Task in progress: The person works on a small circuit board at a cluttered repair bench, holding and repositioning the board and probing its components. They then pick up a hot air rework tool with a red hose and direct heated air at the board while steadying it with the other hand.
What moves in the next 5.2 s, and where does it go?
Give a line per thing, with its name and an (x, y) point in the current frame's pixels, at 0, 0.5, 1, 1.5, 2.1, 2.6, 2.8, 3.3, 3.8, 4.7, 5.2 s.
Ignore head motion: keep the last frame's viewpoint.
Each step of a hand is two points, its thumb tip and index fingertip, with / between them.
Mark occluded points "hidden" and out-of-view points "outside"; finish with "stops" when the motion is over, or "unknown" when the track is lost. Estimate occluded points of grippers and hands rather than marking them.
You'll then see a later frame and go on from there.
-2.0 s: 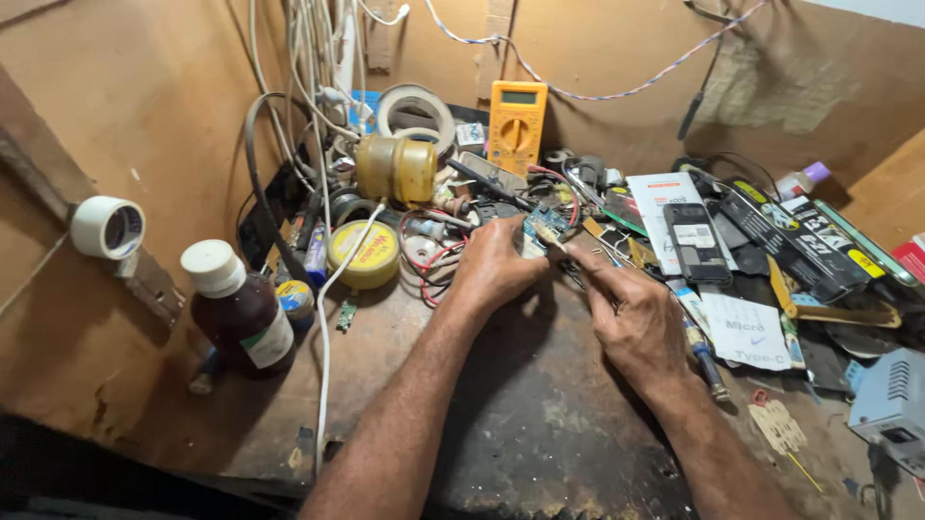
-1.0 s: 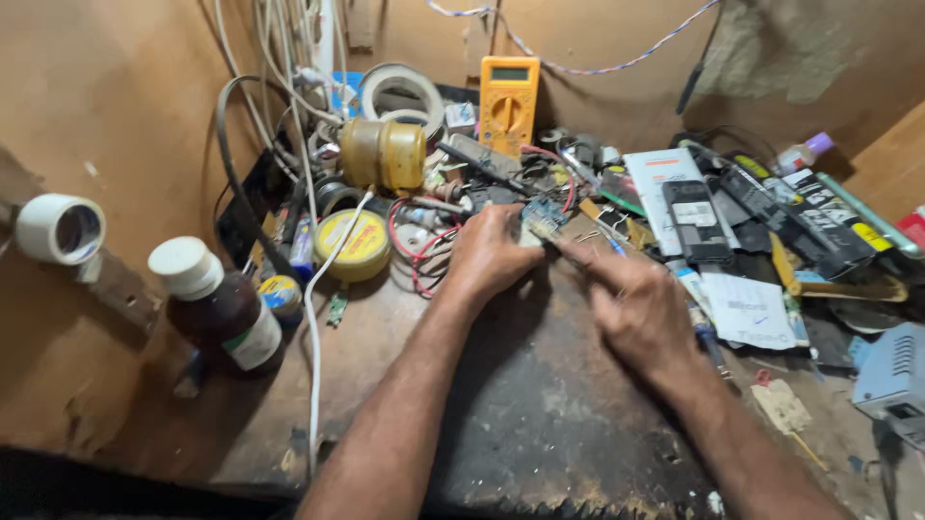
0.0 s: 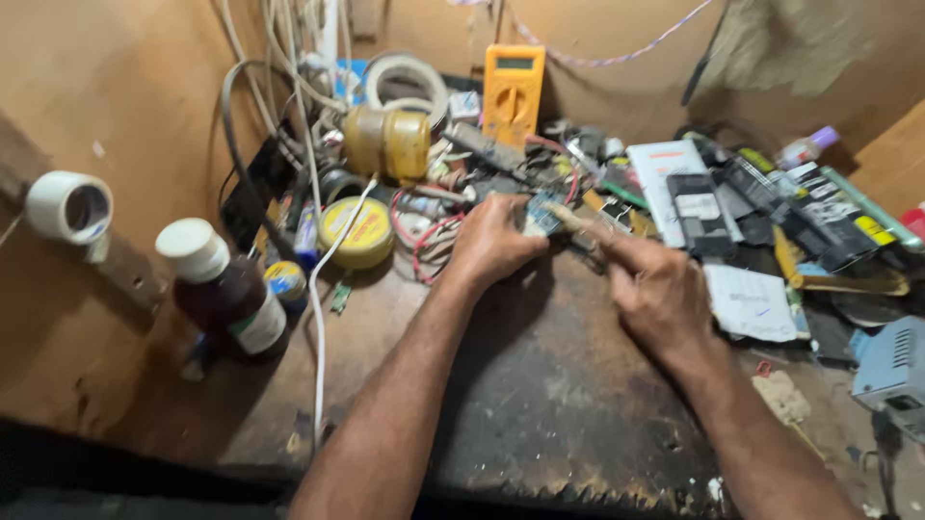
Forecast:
green-handled toothbrush: (581, 228) (575, 247) (579, 238) (579, 246) (579, 244) (578, 260) (571, 259) (583, 246) (579, 253) (589, 249) (575, 260)
left hand: (548, 239)/(537, 215) (540, 246)/(535, 224) (546, 251)/(536, 228) (552, 254)/(542, 224) (546, 258)/(542, 229) (545, 257)/(534, 233) (543, 257)/(535, 222) (545, 251)/(535, 222) (544, 258)/(538, 217) (545, 260)/(536, 223) (544, 258)/(535, 232)
right hand: (613, 261)/(589, 222) (603, 277)/(577, 244) (613, 276)/(589, 237) (602, 280)/(577, 240) (603, 281)/(581, 245) (602, 290)/(579, 252) (602, 291)/(574, 253) (617, 282)/(590, 248) (602, 287)/(575, 241) (615, 282)/(593, 248) (600, 298)/(575, 253)

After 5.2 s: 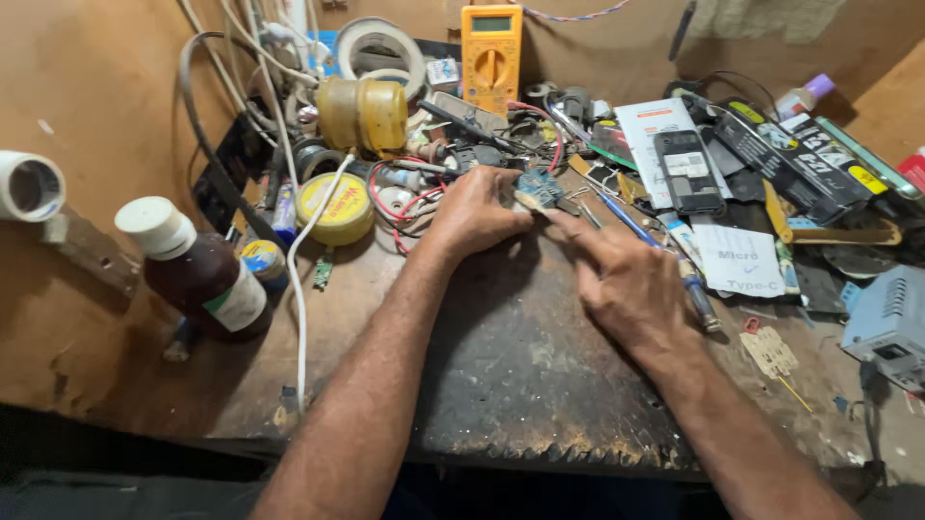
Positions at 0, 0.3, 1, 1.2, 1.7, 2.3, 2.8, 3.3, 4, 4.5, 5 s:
small phone circuit board: (532, 192) (534, 192) (534, 194) (534, 194) (536, 194) (532, 190) (536, 190) (534, 193) (533, 185) (535, 177) (540, 174)
green-handled toothbrush: (556, 218) (570, 210) (561, 209) (561, 204) (565, 208) (591, 199) (565, 216) (574, 205) (617, 158) (605, 150) (605, 150)
left hand: (527, 220)/(519, 196) (528, 218)/(523, 183) (527, 220)/(521, 190) (530, 220)/(524, 192) (529, 224)/(529, 191) (531, 217)/(529, 190) (536, 218)/(529, 182) (532, 218)/(525, 182) (526, 213)/(521, 179) (532, 205)/(532, 164) (543, 203)/(546, 158)
right hand: (582, 253)/(555, 211) (588, 238)/(564, 200) (592, 243)/(558, 203) (582, 237)/(554, 199) (586, 238)/(562, 202) (605, 232)/(586, 194) (589, 245)/(560, 202) (598, 234)/(572, 200) (649, 203)/(666, 169) (591, 214)/(594, 217) (576, 170)/(551, 190)

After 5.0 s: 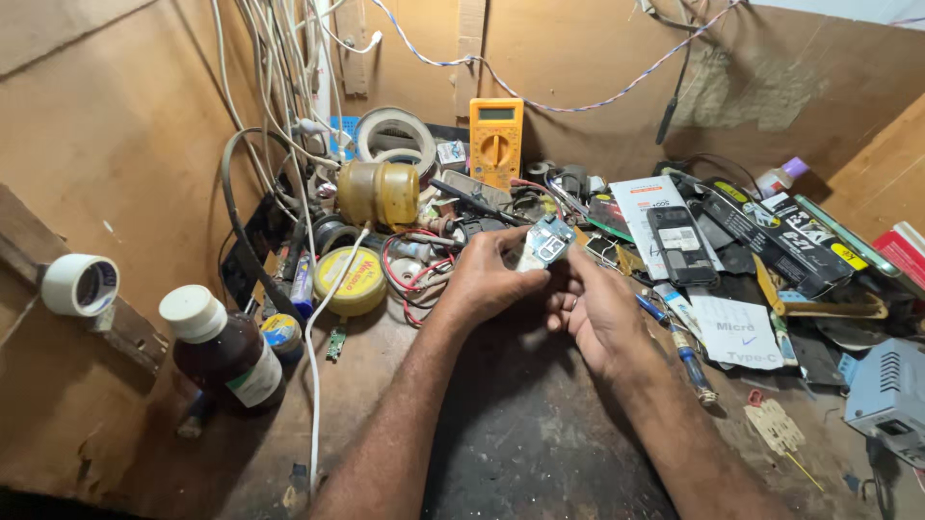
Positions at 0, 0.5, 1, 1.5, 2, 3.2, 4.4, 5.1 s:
small phone circuit board: (542, 247) (551, 252) (533, 284) (523, 283) (530, 281) (542, 286) (541, 282) (550, 284)
left hand: (545, 275)/(548, 232) (556, 275)/(543, 228) (544, 276)/(541, 258) (521, 269)/(523, 258) (521, 271)/(527, 256) (539, 274)/(537, 259) (533, 261)/(542, 254) (532, 261)/(544, 250)
right hand: (576, 245)/(552, 262) (574, 255)/(569, 266) (565, 262)/(560, 267) (580, 274)/(586, 265) (571, 275)/(588, 271) (552, 269)/(551, 255) (545, 260)/(550, 246) (561, 256)/(562, 244)

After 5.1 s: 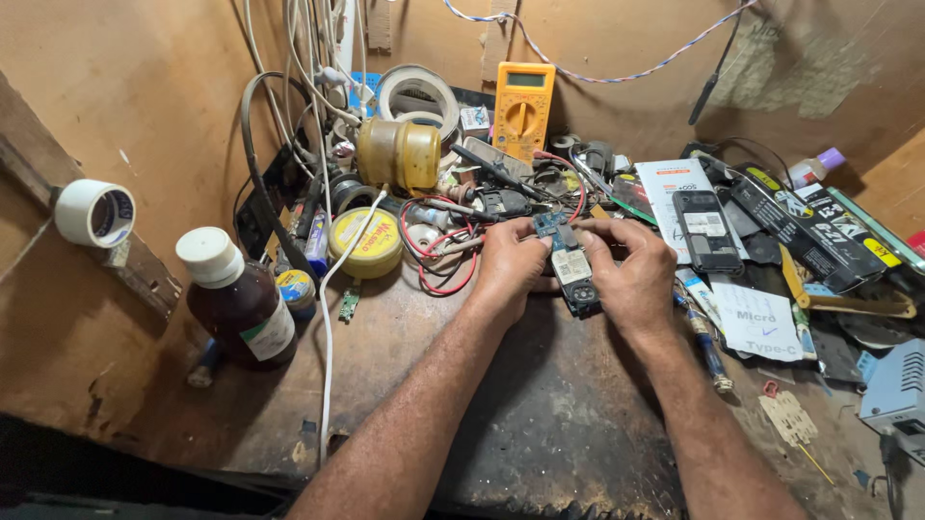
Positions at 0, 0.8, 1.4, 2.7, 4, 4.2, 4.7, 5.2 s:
left hand: (551, 239)/(563, 229) (555, 243)/(564, 234) (558, 243)/(568, 234) (563, 242)/(573, 232) (551, 239)/(549, 217) (547, 246)/(541, 216) (544, 252)/(548, 211) (543, 251)/(548, 213)
right hand: (584, 234)/(585, 223) (576, 256)/(572, 231) (576, 252)/(575, 232) (579, 242)/(594, 243) (578, 243)/(579, 228) (585, 244)/(585, 228) (584, 245)/(583, 233) (582, 257)/(580, 233)

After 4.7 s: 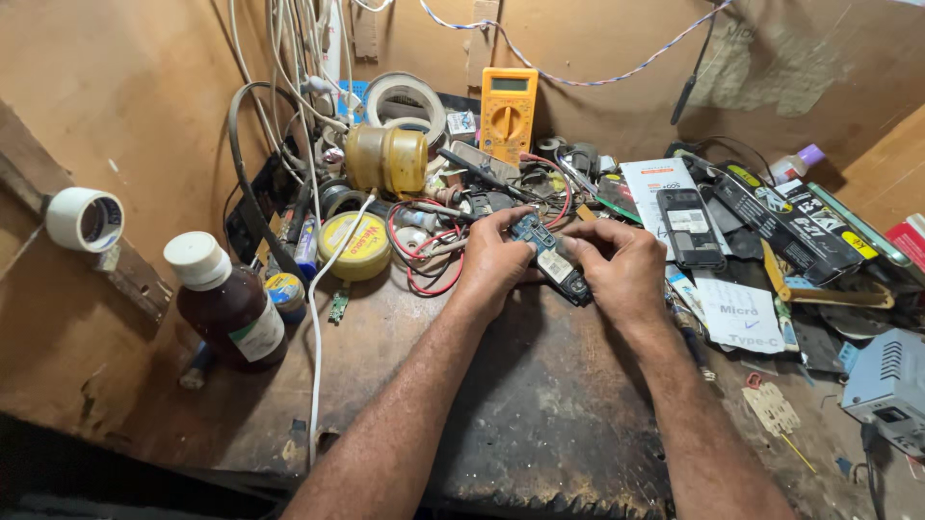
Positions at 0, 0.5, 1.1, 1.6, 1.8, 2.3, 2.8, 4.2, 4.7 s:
left hand: (531, 250)/(535, 210) (530, 249)/(535, 212) (535, 242)/(537, 215) (531, 246)/(533, 216) (529, 246)/(535, 215) (529, 250)/(532, 216) (535, 249)/(543, 223) (542, 249)/(554, 225) (545, 248)/(551, 224)
right hand: (568, 242)/(568, 230) (567, 254)/(564, 231) (570, 240)/(571, 227) (567, 253)/(560, 236) (565, 262)/(561, 239) (564, 264)/(568, 246) (564, 249)/(576, 232) (548, 247)/(557, 233) (550, 248)/(557, 236)

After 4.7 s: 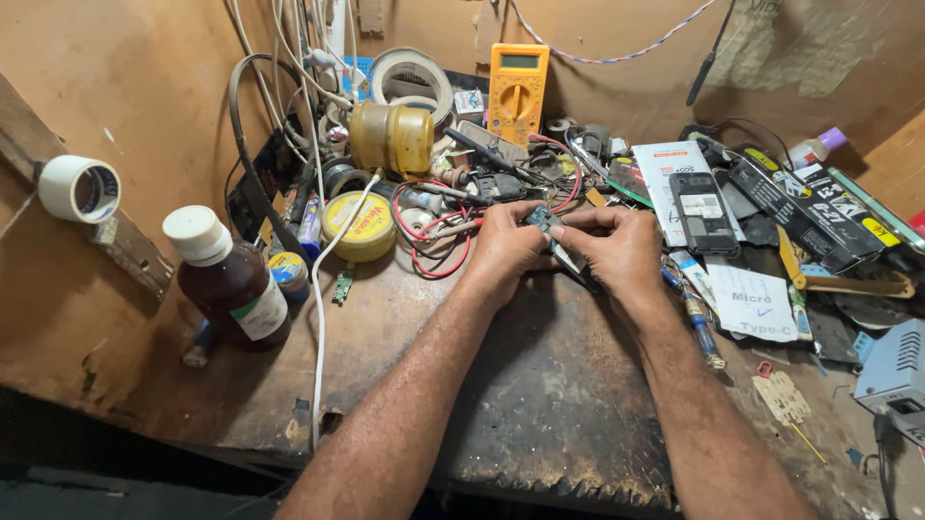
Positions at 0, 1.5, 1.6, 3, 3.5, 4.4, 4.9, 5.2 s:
small phone circuit board: (558, 246) (541, 232) (542, 232) (535, 228) (536, 224) (575, 235) (580, 254) (552, 215)
left hand: (553, 233)/(559, 209) (541, 219)/(549, 206) (535, 227)/(545, 203) (542, 217)/(551, 204) (529, 220)/(534, 190) (551, 176)/(567, 214) (572, 223)/(600, 233) (541, 185)/(555, 190)
right hand: (558, 233)/(564, 221) (582, 266)/(539, 218) (580, 264)/(543, 219) (569, 257)/(536, 214) (575, 254)/(543, 223) (606, 214)/(616, 182) (596, 226)/(594, 186) (604, 197)/(607, 188)

